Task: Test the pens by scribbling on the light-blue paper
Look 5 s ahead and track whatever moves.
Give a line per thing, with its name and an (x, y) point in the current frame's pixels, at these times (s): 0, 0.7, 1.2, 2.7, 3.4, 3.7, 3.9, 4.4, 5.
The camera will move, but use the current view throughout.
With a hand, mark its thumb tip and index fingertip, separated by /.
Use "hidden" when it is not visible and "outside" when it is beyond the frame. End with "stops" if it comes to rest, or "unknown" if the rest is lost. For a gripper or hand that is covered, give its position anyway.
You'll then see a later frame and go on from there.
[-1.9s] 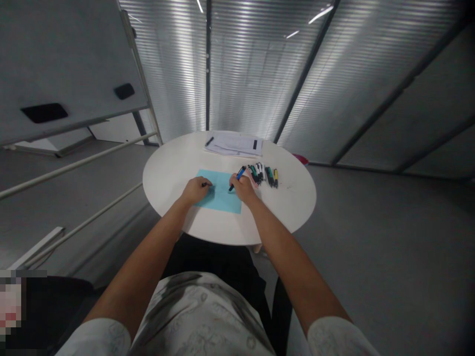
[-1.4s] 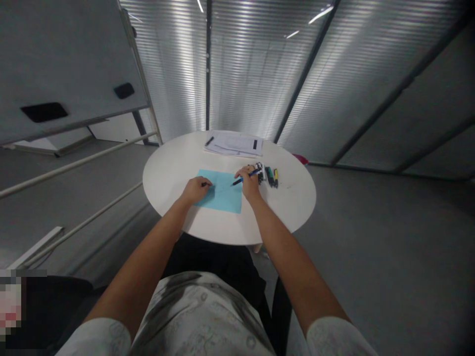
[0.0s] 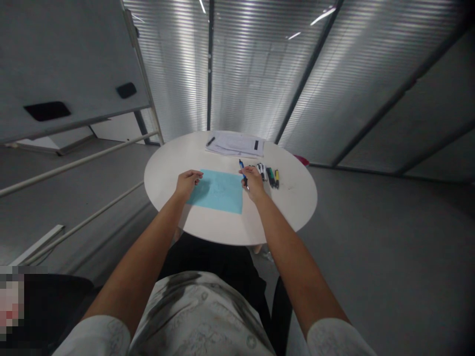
left hand: (200, 176)/(202, 175) (200, 175)/(201, 175) (200, 176)/(203, 175) (216, 190)/(214, 181) stops
right hand: (242, 170)/(244, 169) (249, 176)/(245, 173) (247, 181)/(244, 180) unknown

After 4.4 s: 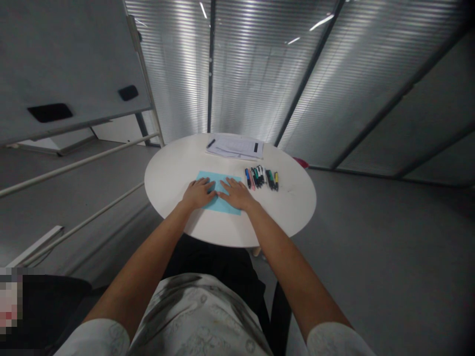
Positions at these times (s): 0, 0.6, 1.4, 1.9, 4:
left hand: (216, 192)/(215, 183) (216, 192)/(215, 183) (216, 192)/(215, 183) (207, 210)/(211, 209) (58, 271)/(39, 275)

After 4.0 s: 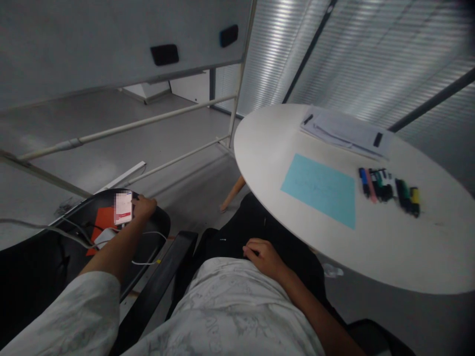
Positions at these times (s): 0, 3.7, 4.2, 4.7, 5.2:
left hand: (155, 200)/(144, 198) (277, 175)/(276, 173) (295, 158)/(290, 155) (300, 158)/(291, 152) (295, 158)/(291, 155)

